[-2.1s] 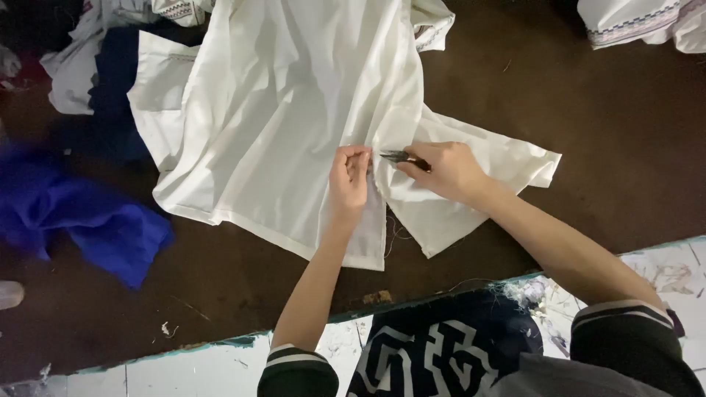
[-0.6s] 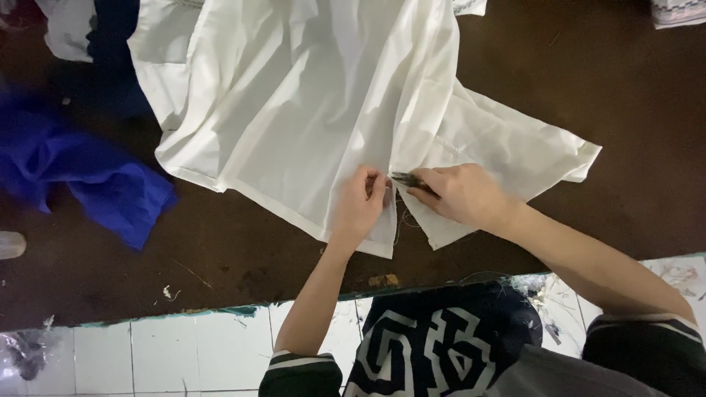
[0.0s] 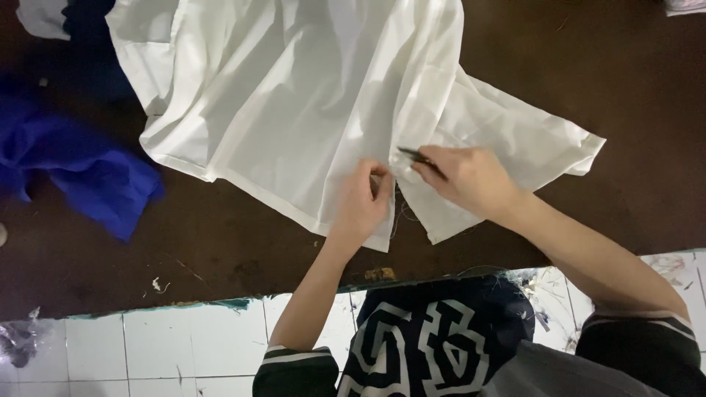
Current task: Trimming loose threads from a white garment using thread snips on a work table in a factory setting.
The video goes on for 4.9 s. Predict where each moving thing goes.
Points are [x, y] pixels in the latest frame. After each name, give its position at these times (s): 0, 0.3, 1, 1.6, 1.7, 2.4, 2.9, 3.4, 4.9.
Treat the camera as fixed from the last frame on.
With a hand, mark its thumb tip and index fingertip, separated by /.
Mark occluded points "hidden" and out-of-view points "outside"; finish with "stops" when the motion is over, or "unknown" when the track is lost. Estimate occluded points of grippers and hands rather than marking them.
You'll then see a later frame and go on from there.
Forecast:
thread snips: [419, 158] [422, 153] [400, 182] [418, 153] [416, 155] [391, 240] [388, 238] [445, 218] [422, 244]
white garment with embroidered trim: [340, 101] [339, 103] [337, 118] [336, 122] [336, 122] [332, 123] [329, 124] [326, 131] [325, 139]
left hand: [393, 177]/[386, 177] [392, 180]/[387, 182] [379, 181]/[377, 185] [358, 223]/[360, 231] [373, 245]/[372, 248] [361, 234]/[362, 240] [360, 234]/[360, 239] [311, 344]/[293, 326] [368, 279]/[377, 286]
right hand: [419, 166]/[420, 155] [419, 166]/[424, 151] [406, 190]/[407, 178] [415, 167]/[416, 146] [412, 169]/[415, 147] [398, 259]/[399, 236] [391, 251]/[396, 240] [440, 237]/[437, 216] [420, 252]/[412, 226]

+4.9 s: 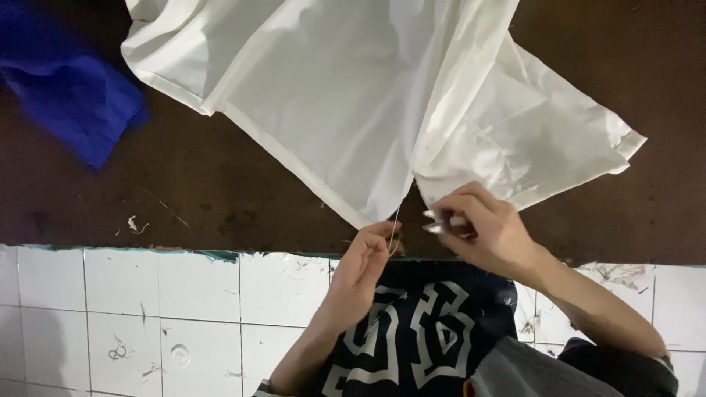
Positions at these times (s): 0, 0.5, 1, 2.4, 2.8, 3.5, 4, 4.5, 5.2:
thread snips: [446, 223] [422, 184] [438, 169] [452, 179] [448, 200] [440, 214] [491, 211] stops
white garment with embroidered trim: [364, 86] [361, 86] [366, 85] [370, 87] [370, 87] [376, 104] stops
left hand: [385, 252]/[392, 261] [371, 232]/[371, 241] [346, 200]/[354, 204] [237, 262]/[251, 260] [335, 225]/[297, 184] [246, 291]/[232, 284] [374, 246]/[364, 253] [338, 244]/[331, 220] [356, 247]/[359, 248]
right hand: [440, 231]/[440, 203] [409, 190]/[402, 187] [421, 170]/[414, 152] [444, 197]/[458, 173] [440, 219]/[443, 187] [439, 225]/[429, 180] [482, 213]/[480, 182] [484, 210]/[484, 184] [489, 211]/[482, 191]

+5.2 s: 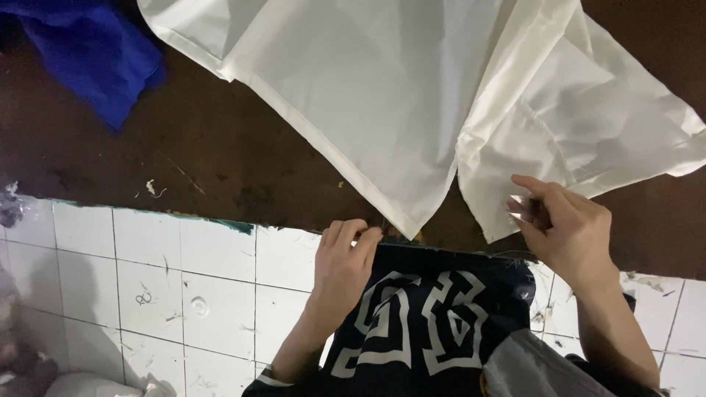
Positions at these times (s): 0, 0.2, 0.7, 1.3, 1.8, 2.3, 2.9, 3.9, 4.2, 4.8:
thread snips: [529, 208] [530, 209] [662, 210] outside outside [656, 17] [628, 3] outside [508, 2] [600, 55]
white garment with embroidered trim: [406, 83] [406, 83] [406, 83] [412, 58] [429, 55] [424, 42] [418, 45] [426, 46] [426, 54] [431, 52]
left hand: [373, 233]/[377, 234] [378, 232]/[379, 240] [254, 271]/[257, 303] outside outside [490, 56]/[477, 0] outside outside outside [500, 119]/[502, 116]
right hand: [522, 207]/[518, 185] [520, 205]/[519, 183] [636, 185]/[672, 158] [598, 26]/[642, 19] outside [648, 30]/[666, 9] [610, 14]/outside [607, 17]/outside [494, 17]/[528, 20] [582, 66]/[608, 55]

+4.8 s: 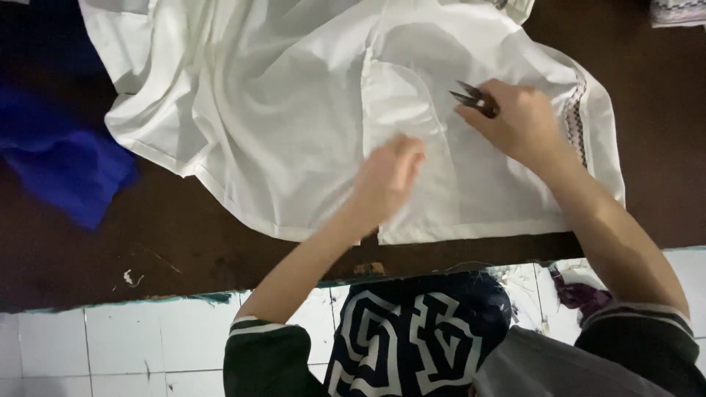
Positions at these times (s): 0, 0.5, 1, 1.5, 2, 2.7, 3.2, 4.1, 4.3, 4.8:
thread snips: [475, 99] [488, 108] [484, 111] [461, 136] [466, 128] [486, 131] [476, 240] [506, 218] [505, 218] [468, 238]
white garment with embroidered trim: [355, 119] [355, 119] [363, 116] [368, 117] [369, 121] [369, 121] [364, 123] [364, 124] [367, 124] [370, 124]
left hand: [419, 157]/[420, 154] [436, 160]/[448, 163] [428, 148]/[434, 148] [422, 137]/[424, 141] [426, 193]/[414, 180] [440, 226]/[437, 222] [433, 227]/[430, 229] [452, 227]/[453, 224] [445, 222]/[444, 226] [446, 221]/[443, 224]
right hand: [466, 109]/[481, 99] [474, 120]/[494, 105] [473, 122]/[491, 108] [459, 148]/[471, 135] [462, 140]/[473, 128] [474, 144]/[489, 121] [471, 256]/[482, 228] [500, 232]/[516, 210] [496, 229]/[512, 212] [470, 250]/[477, 238]

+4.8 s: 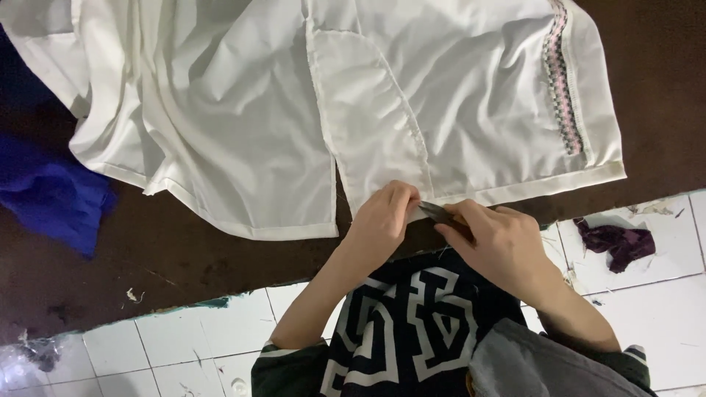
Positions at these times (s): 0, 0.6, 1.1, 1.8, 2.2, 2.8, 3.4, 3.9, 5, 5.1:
thread snips: [443, 215] [481, 185] [483, 184] [483, 183] [482, 182] [485, 179] [360, 240] [380, 246] [438, 218] [489, 203]
white garment with embroidered trim: [322, 106] [321, 107] [322, 107] [317, 116] [321, 118] [319, 124] [317, 127] [315, 127] [316, 121] [316, 121]
left hand: [416, 200]/[414, 205] [412, 207]/[404, 213] [356, 210]/[359, 212] [342, 241]/[346, 237] [362, 231]/[350, 234] [337, 244]/[342, 227] [329, 230]/[334, 227] [346, 231]/[347, 227] [376, 220]/[375, 223] [412, 223]/[410, 217]
right hand: [447, 227]/[452, 214] [469, 198]/[490, 179] [474, 198]/[494, 175] [474, 199]/[493, 173] [474, 200]/[492, 174] [474, 195]/[494, 171] [366, 245]/[361, 229] [384, 251]/[379, 239] [437, 231]/[441, 214] [480, 218]/[493, 192]

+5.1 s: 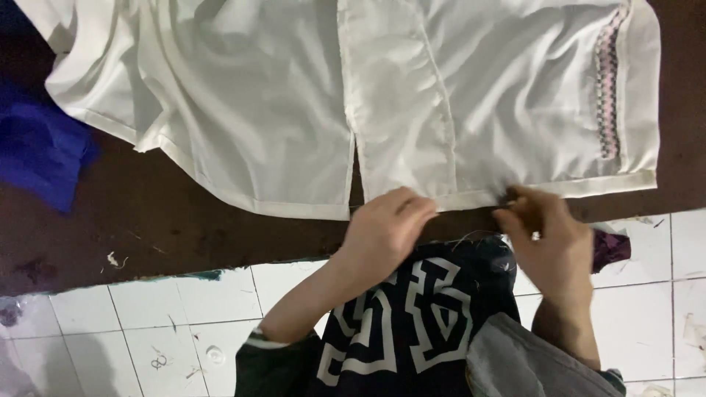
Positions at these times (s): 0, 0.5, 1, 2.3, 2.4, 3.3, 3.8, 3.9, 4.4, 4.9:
thread snips: [512, 201] [541, 192] [525, 194] [502, 201] [508, 203] [487, 202] [510, 195] [502, 191] [443, 206] [437, 205]
white garment with embroidered trim: [344, 95] [350, 81] [349, 80] [345, 79] [345, 81] [346, 80] [346, 97] [346, 97] [346, 97] [351, 104]
left hand: [435, 215]/[434, 208] [457, 184]/[477, 182] [466, 182]/[465, 185] [459, 175]/[463, 181] [462, 177]/[463, 181] [464, 179]/[462, 183] [317, 290]/[325, 289] [260, 302]/[277, 301] [355, 225]/[351, 202] [348, 213]/[361, 201]
right hand: [500, 216]/[518, 190] [528, 202]/[556, 180] [515, 208]/[534, 192] [504, 211]/[507, 197] [508, 212]/[511, 198] [493, 215]/[498, 200] [503, 215]/[521, 180] [496, 208]/[509, 174] [442, 215]/[440, 192] [430, 223]/[440, 195]

